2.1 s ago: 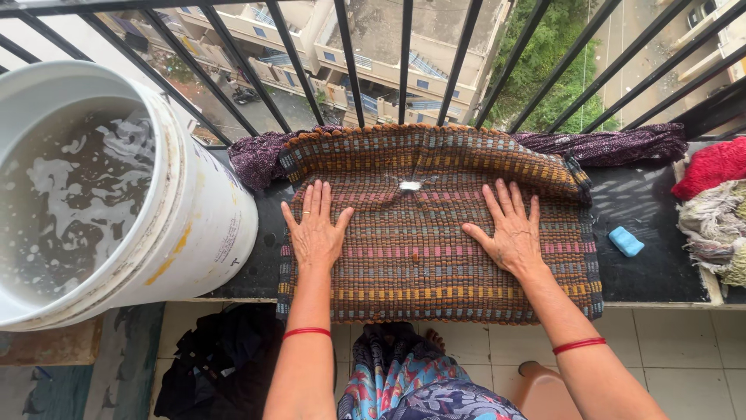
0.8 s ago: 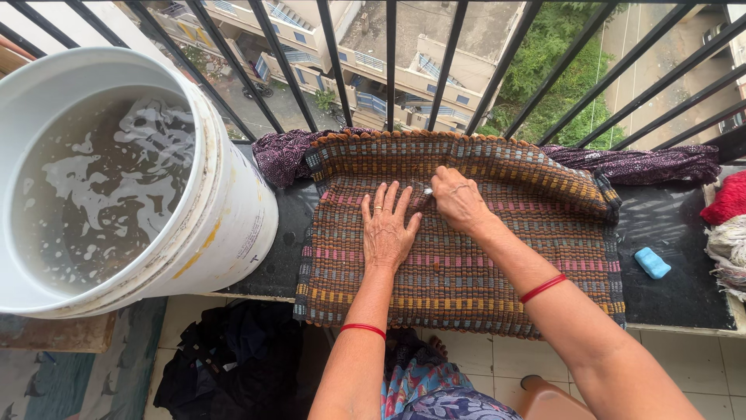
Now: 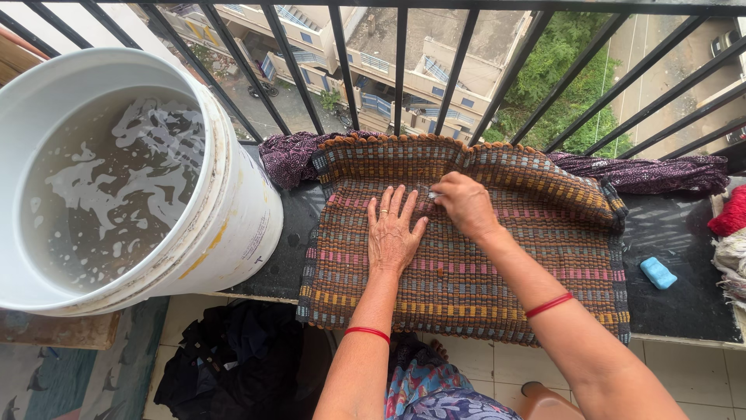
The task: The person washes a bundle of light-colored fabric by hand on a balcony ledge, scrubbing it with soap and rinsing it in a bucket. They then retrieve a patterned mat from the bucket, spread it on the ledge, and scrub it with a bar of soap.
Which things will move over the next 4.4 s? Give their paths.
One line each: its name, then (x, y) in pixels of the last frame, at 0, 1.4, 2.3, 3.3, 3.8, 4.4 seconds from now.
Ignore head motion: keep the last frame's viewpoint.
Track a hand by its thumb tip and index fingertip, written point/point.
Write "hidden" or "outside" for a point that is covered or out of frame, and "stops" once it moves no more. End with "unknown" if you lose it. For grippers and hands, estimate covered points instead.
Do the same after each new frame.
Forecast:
left hand: (426, 219)/(414, 191) (425, 218)/(413, 191) (427, 217)/(414, 190) (427, 216)/(414, 189) (430, 216)/(419, 188) (455, 233)/(453, 208)
right hand: (437, 197)/(437, 192) (440, 197)/(443, 197) (457, 192)/(460, 199) (457, 195)/(461, 196) (472, 184)/(466, 184) (465, 182)/(467, 185)

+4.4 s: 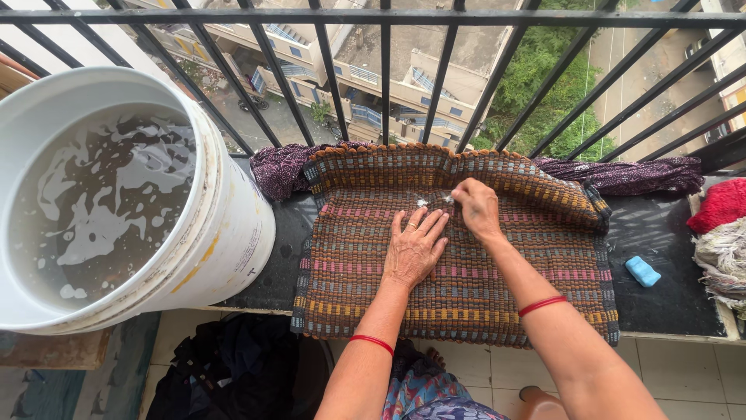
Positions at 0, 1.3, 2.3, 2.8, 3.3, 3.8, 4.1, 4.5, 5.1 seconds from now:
left hand: (446, 240)/(444, 215) (446, 240)/(443, 219) (448, 241)/(445, 220) (447, 240)/(445, 219) (441, 232)/(412, 202) stops
right hand: (455, 191)/(457, 194) (469, 186)/(468, 191) (484, 199)/(476, 204) (460, 207)/(463, 202) (467, 192)/(466, 194) (438, 196)/(436, 195) (431, 206)/(432, 205) (424, 208)/(432, 199) (433, 191)/(428, 194)

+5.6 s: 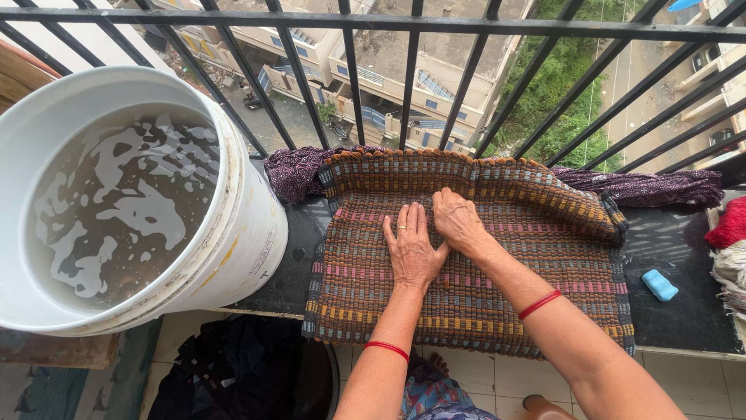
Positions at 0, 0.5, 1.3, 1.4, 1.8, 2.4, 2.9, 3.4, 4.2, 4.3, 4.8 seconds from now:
left hand: (452, 239)/(418, 207) (452, 241)/(421, 208) (453, 237)/(423, 207) (449, 230)/(423, 208) (438, 204)/(433, 203) (397, 176)/(404, 182) (427, 202)/(426, 202) (430, 220)/(437, 216) (416, 199)/(416, 198) (417, 202)/(415, 201) (406, 185)/(408, 190)
right hand: (440, 209)/(441, 207) (439, 205)/(441, 198) (460, 186)/(459, 197) (466, 184)/(465, 190) (465, 207)/(461, 201) (493, 194)/(488, 195) (463, 205)/(464, 209) (469, 229)/(463, 229) (457, 205)/(458, 208) (461, 207)/(462, 209) (462, 208)/(464, 211)

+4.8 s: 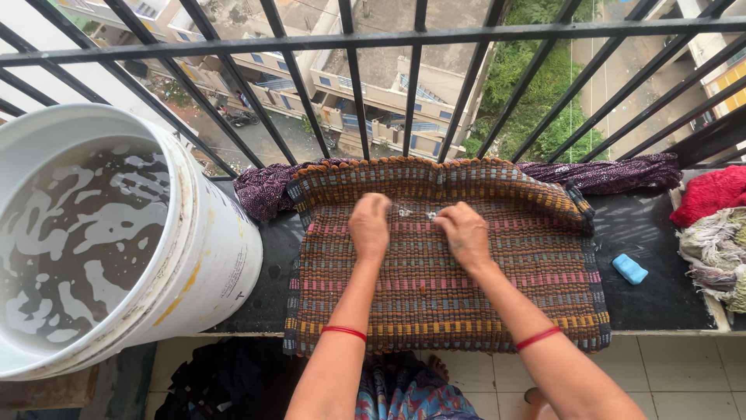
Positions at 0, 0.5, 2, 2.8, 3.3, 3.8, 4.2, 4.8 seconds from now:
left hand: (381, 199)/(383, 203) (398, 215)/(397, 214) (369, 191)/(371, 201) (420, 216)/(423, 217) (421, 218)/(421, 219) (425, 199)/(422, 204) (432, 215)/(431, 214) (407, 185)/(412, 193)
right hand: (438, 216)/(441, 219) (435, 216)/(441, 216) (458, 199)/(453, 206) (435, 215)/(439, 218) (454, 202)/(452, 207) (457, 201)/(454, 211) (452, 203)/(448, 209) (460, 201)/(453, 205)

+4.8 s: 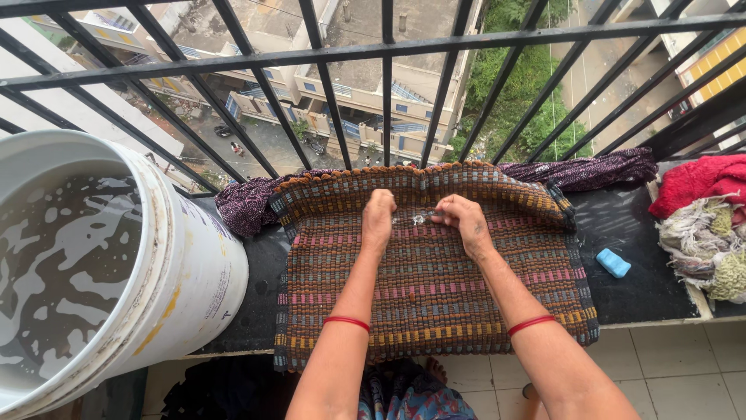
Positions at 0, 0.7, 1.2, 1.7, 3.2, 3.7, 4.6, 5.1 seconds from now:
blue soap bar: (613, 262) (613, 262) (613, 262) (613, 262) (596, 254) (439, 255) (387, 252) (360, 250)
left hand: (390, 190)/(396, 197) (429, 219)/(430, 218) (402, 230)/(415, 215) (404, 238)/(396, 217) (503, 263)/(488, 227) (382, 238)/(366, 213) (354, 242)/(321, 217) (347, 244)/(315, 220)
right hand: (444, 202)/(438, 207) (435, 220)/(432, 212) (445, 211)/(442, 210) (432, 243)/(440, 249) (575, 257)/(588, 236) (429, 256)/(427, 244) (365, 257)/(370, 230) (346, 272)/(352, 239)

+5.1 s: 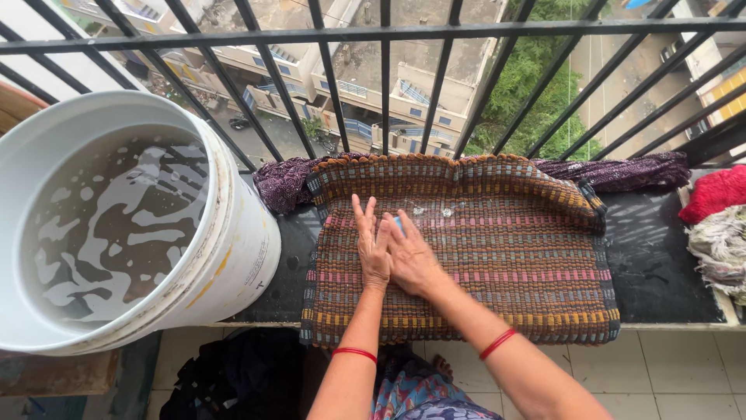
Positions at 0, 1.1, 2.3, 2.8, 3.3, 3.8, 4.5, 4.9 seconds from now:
blue soap bar: (400, 225) (441, 232) (453, 220) (468, 232) hidden hidden hidden hidden
left hand: (387, 218)/(354, 195) (405, 225)/(388, 197) (416, 261)/(397, 231) (417, 237)/(406, 208) (412, 236)/(405, 208) (356, 244)/(337, 216) (326, 247)/(296, 215) (314, 246)/(284, 217)
right hand: (380, 248)/(387, 217) (397, 269)/(410, 234) (432, 259)/(440, 223) (468, 236)/(462, 221) (454, 258)/(465, 235) (436, 257)/(464, 224) (344, 310)/(339, 262) (325, 315)/(317, 266)

